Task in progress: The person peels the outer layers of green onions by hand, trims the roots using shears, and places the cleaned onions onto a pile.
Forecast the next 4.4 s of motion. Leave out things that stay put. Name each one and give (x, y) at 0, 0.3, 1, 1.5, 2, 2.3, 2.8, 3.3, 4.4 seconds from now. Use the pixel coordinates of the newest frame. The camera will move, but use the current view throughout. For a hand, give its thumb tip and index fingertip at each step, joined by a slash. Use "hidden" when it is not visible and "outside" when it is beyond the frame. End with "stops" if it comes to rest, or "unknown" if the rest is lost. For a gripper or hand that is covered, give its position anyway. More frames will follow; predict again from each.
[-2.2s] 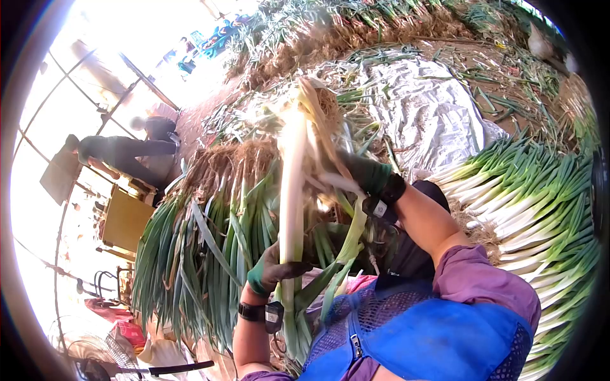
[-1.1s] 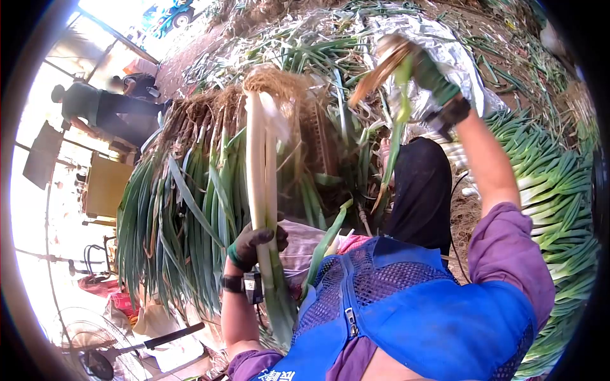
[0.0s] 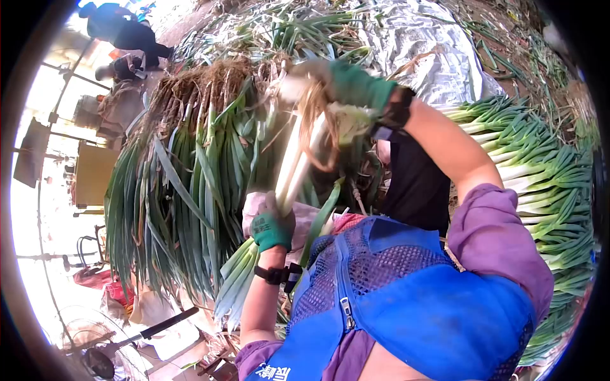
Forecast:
bunch of white-stalked green onions: (287, 186) (283, 191) (212, 180) (90, 209) (338, 124) (443, 177) (564, 304) (528, 297) hidden
left hand: (286, 209)/(273, 194) (284, 213)/(272, 201) (235, 201)/(224, 192) (111, 204)/(116, 196) (314, 196)/(324, 178) (406, 187)/(421, 150) (333, 158)/(331, 144) (342, 205)/(346, 198) (298, 217)/(298, 205)
right hand: (316, 90)/(306, 78) (322, 80)/(315, 77) (381, 192)/(379, 180) (202, 98)/(165, 67) (323, 152)/(320, 146) (484, 138)/(492, 143) (550, 307)/(556, 315) (528, 306)/(527, 313) (346, 183)/(344, 185)

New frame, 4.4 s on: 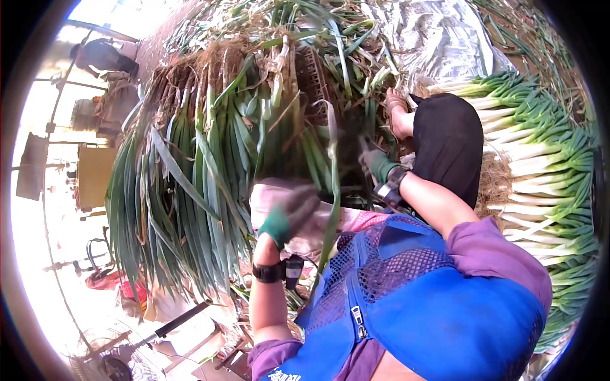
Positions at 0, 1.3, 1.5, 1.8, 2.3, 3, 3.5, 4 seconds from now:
metal-tipped trimming tool with hose: hidden (351, 113) (352, 101) (352, 90) (347, 98) hidden hidden (342, 104)
bunch of unpeeled green onions: (281, 110) (282, 85) (282, 78) (310, 84) (318, 92) (147, 61) (81, 133) (207, 124)
left hand: (314, 202)/(313, 188) (291, 72)/(264, 73) (293, 67)/(259, 68) (318, 71)/(305, 72) (326, 87)/(323, 88) outside (94, 85)/(80, 68) (249, 124)/(223, 107)
right hand: (361, 161)/(359, 163) (343, 131)/(360, 115) (347, 125)/(368, 105) (354, 101)/(351, 103) (340, 102)/(331, 108) outside (107, 19)/(91, 39) (339, 115)/(339, 125)

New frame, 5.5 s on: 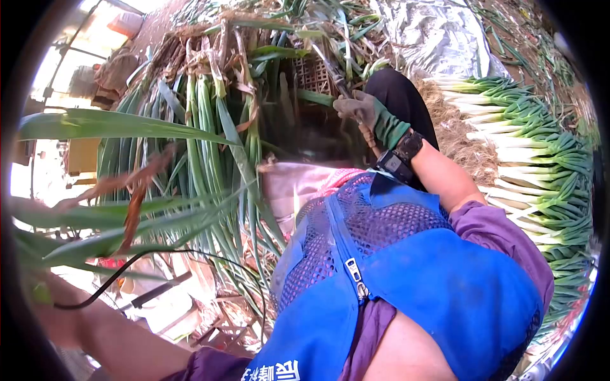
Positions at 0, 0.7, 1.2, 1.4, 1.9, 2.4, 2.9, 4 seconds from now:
metal-tipped trimming tool with hose: (340, 84) (322, 112) (329, 119) (329, 119) (329, 119) hidden hidden (323, 111)
single green onion: (67, 190) (234, 148) (228, 162) (222, 163) (212, 155) (212, 150) (208, 151) (275, 116)
right hand: (340, 106)/(337, 104) (323, 122)/(332, 105) (297, 186)/(286, 181) (289, 118)/(289, 114) (279, 187)/(267, 184) (309, 124)/(309, 124) (288, 116)/(289, 113) (328, 130)/(336, 111)

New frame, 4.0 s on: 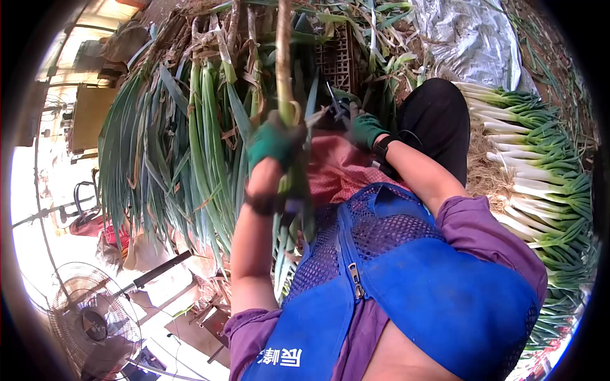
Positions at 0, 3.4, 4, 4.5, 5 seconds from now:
metal-tipped trimming tool with hose: (341, 112) (494, 95) (347, 104) (346, 123) (354, 150)
single green onion: (287, 119) (316, 120) (318, 116) (318, 120) (318, 121)
left hand: (301, 125)/(281, 123) (368, 143)/(368, 139) (311, 123)/(297, 109) (321, 133)/(318, 136) (322, 135)/(308, 130)
right hand: (344, 132)/(355, 111) (425, 31)/outside (341, 112)/(356, 101) (356, 153)/(358, 138) (370, 182)/(363, 161)

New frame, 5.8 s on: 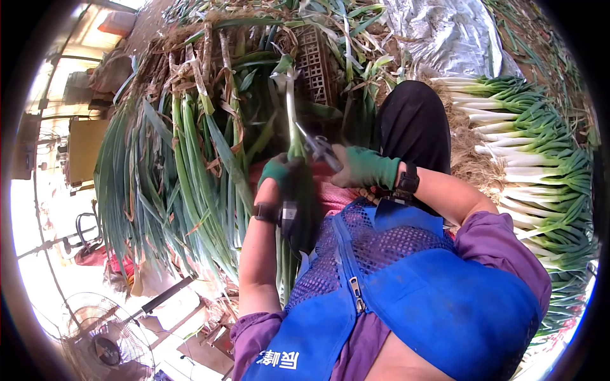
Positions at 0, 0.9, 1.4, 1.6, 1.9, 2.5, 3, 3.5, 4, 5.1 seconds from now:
metal-tipped trimming tool with hose: (322, 150) (313, 112) (322, 122) (324, 122) (325, 122) (324, 125) (327, 127) (335, 141) (329, 160) (331, 138)
single green onion: (296, 148) (269, 147) (296, 172) (296, 172) (296, 172) (296, 172) hidden hidden hidden hidden
single green onion: hidden (188, 116) (188, 116) (188, 119) (227, 144) (261, 119) (289, 115) (291, 120) (289, 125) (295, 133)
left hand: (300, 161)/(298, 160) (269, 163)/(271, 167) (202, 131)/(184, 127) (197, 130)/(185, 128) (240, 179)/(227, 171) (281, 141)/(259, 131) (293, 128)/(277, 118) (294, 141)/(275, 134) (286, 135)/(278, 135) (301, 147)/(285, 138)
right hand: (337, 178)/(339, 160) (320, 137)/(327, 130) (327, 146)/(338, 133) (332, 146)/(340, 130) (331, 146)/(339, 129) (330, 147)/(339, 132) (334, 154)/(338, 144) (347, 174)/(348, 153) (343, 190)/(347, 173) (342, 169)/(349, 154)

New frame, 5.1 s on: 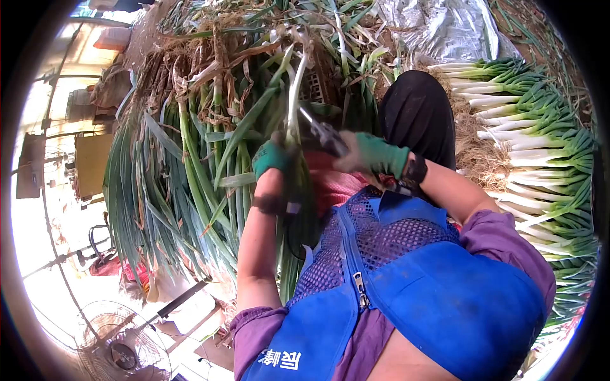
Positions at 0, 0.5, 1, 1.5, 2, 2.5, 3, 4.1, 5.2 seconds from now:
metal-tipped trimming tool with hose: (326, 135) (320, 102) (314, 112) (329, 115) (319, 123) (314, 116) (319, 122) (317, 114) (320, 97)
single green onion: hidden (296, 162) (299, 169) (298, 167) (298, 167) hidden hidden (301, 145) (301, 174)
single green onion: (292, 133) (291, 160) (295, 169) (289, 169) (289, 169) hidden hidden (294, 146) (291, 170)
single green onion: (185, 136) (185, 136) (185, 136) (189, 139) (220, 166) (258, 168) (271, 146) (283, 148) (274, 165)
left hand: (298, 146)/(283, 139) (296, 174)/(285, 170) (302, 182)/(290, 181) (201, 152)/(183, 150) (243, 177)/(231, 168) (289, 163)/(280, 161) (289, 151)/(287, 155) (297, 158)/(295, 163) (281, 177)/(292, 181)
right hand: (338, 165)/(346, 150) (322, 124)/(336, 115) (319, 136)/(330, 128) (330, 138)/(344, 124) (318, 145)/(324, 135) (314, 135)/(313, 126) (329, 146)/(330, 138) (319, 136)/(334, 126) (319, 118)/(333, 111)

